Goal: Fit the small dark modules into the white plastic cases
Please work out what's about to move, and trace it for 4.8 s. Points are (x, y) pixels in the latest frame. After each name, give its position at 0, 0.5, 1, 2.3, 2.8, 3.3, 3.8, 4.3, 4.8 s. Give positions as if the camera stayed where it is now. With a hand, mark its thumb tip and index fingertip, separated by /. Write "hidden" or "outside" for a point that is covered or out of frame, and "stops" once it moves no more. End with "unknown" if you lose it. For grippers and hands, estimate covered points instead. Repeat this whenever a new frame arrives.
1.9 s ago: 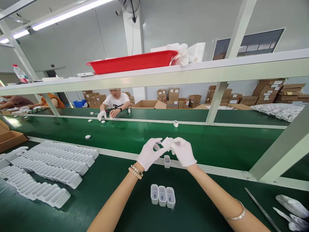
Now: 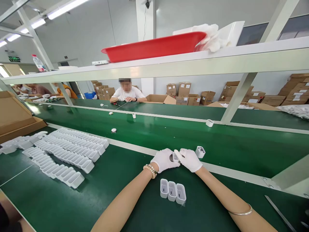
white plastic case: (175, 157) (175, 157) (175, 157) (176, 158) (176, 157) (176, 157) (172, 151) (167, 145) (167, 139)
small dark module with white pad: (114, 130) (114, 130) (114, 130) (114, 130) (114, 130) (114, 130) (114, 130) (137, 131) (161, 131)
left hand: (181, 167)/(173, 160) (179, 168)/(174, 160) (180, 167)/(173, 160) (180, 166)/(173, 161) (180, 166)/(173, 160) (180, 167)/(173, 160) (176, 157)/(170, 154) (172, 151)/(168, 148) (171, 146)/(167, 138)
right hand: (173, 152)/(183, 161) (173, 151)/(180, 159) (173, 150)/(181, 160) (174, 149)/(183, 160) (175, 148)/(183, 160) (175, 149)/(183, 161) (177, 149)/(178, 159) (159, 144)/(157, 140) (166, 142)/(166, 140)

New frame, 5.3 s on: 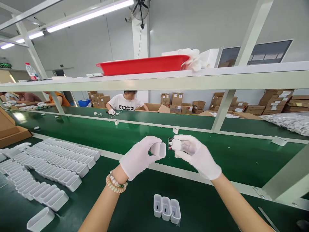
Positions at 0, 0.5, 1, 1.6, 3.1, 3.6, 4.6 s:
white plastic case: (160, 150) (161, 154) (158, 155) (156, 155) (162, 154) (168, 158) (169, 159)
small dark module with white pad: (175, 144) (171, 156) (170, 156) (169, 156) (172, 155) hidden hidden
left hand: (158, 156)/(161, 144) (158, 158)/(162, 146) (155, 159)/(161, 148) (157, 159)/(161, 148) (160, 159)/(164, 147) (165, 163)/(165, 150) (165, 162)/(165, 149)
right hand: (174, 154)/(173, 140) (172, 163)/(166, 153) (173, 164)/(164, 156) (173, 164)/(165, 153) (170, 160)/(167, 145) (174, 159)/(164, 152) (169, 170)/(162, 150)

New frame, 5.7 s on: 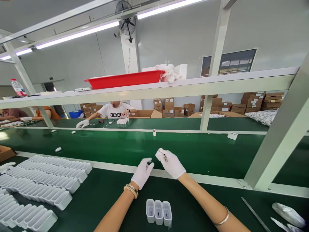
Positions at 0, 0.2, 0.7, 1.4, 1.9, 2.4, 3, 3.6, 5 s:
white plastic case: (161, 156) (166, 158) (168, 156) (176, 160) stops
small dark module with white pad: (160, 152) (167, 157) (171, 158) (176, 158) stops
left hand: (154, 163)/(153, 158) (153, 165)/(153, 163) (155, 168)/(154, 167) (155, 171)/(156, 174) stops
right hand: (160, 156)/(157, 156) (166, 159)/(165, 160) (167, 161)/(168, 160) (158, 174)/(164, 176) (160, 173)/(165, 177) (159, 172)/(165, 177) (159, 175)/(163, 176) stops

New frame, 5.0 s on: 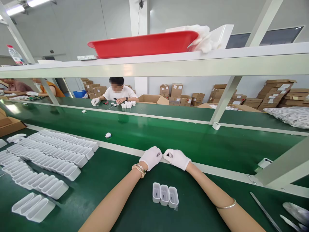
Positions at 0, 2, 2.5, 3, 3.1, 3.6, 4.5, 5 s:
white plastic case: (156, 193) (158, 194) (147, 165) (135, 131) (131, 128) (149, 141) (154, 150) (154, 151)
small dark module with white pad: (108, 135) (108, 135) (108, 135) (123, 137) (128, 138) (169, 144) (165, 152) (163, 153)
left hand: (160, 156)/(160, 159) (163, 169)/(162, 164) unknown
right hand: (163, 159)/(165, 159) (165, 157)/(167, 160) (166, 155)/(167, 157) (143, 141)/(143, 139) (143, 141)/(143, 140) (170, 153)/(170, 139) (169, 160)/(165, 147) (167, 161)/(162, 149)

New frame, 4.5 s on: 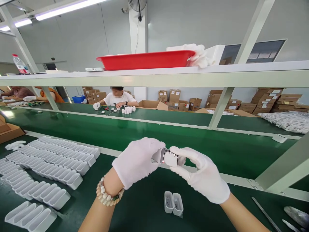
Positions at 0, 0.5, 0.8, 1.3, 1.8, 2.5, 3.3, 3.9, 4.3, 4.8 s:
white plastic case: (159, 156) (158, 157) (159, 157) (158, 156) (159, 154) (164, 155) (181, 171) (181, 168) (180, 166) (176, 158)
small dark module with white pad: (170, 158) (168, 159) (168, 159) (168, 157) (168, 154) (175, 157) (185, 170) (184, 165) (181, 167) (182, 154)
left hand: (157, 160)/(163, 153) (157, 160)/(161, 157) (160, 160)/(161, 158) (162, 162)/(164, 154) (159, 159)/(165, 147) (159, 160)/(168, 147) (177, 171)/(183, 164) (176, 173)/(183, 166) (175, 171)/(180, 158) (174, 174)/(174, 135)
right hand: (174, 166)/(169, 153) (171, 166)/(165, 154) (170, 166)/(165, 155) (169, 165)/(168, 149) (167, 167)/(169, 144) (168, 169)/(174, 144) (176, 174)/(164, 141) (170, 166)/(162, 145) (173, 163)/(168, 140) (175, 156)/(167, 148)

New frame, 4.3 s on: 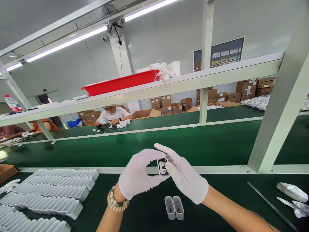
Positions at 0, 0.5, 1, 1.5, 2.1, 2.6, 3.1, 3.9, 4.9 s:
white plastic case: (163, 167) (161, 161) (159, 168) (158, 165) (159, 169) (159, 159) (174, 155) (187, 157) (187, 157)
small dark module with white pad: (163, 167) (165, 156) (163, 158) (160, 160) (161, 164) hidden hidden (187, 155) (187, 155)
left hand: (164, 173)/(165, 160) (167, 177)/(159, 140) (165, 173)/(157, 174) (163, 164)/(160, 154) (163, 166)/(157, 169) (162, 167)/(154, 138) (160, 166)/(160, 165) (165, 168)/(166, 171) (167, 171)/(169, 172)
right hand: (159, 166)/(155, 146) (162, 159)/(155, 154) (155, 171)/(154, 174) (157, 170)/(151, 161) (160, 173)/(156, 174) (158, 162)/(153, 150) (173, 155)/(171, 148) (160, 179)/(158, 157) (162, 178)/(160, 155)

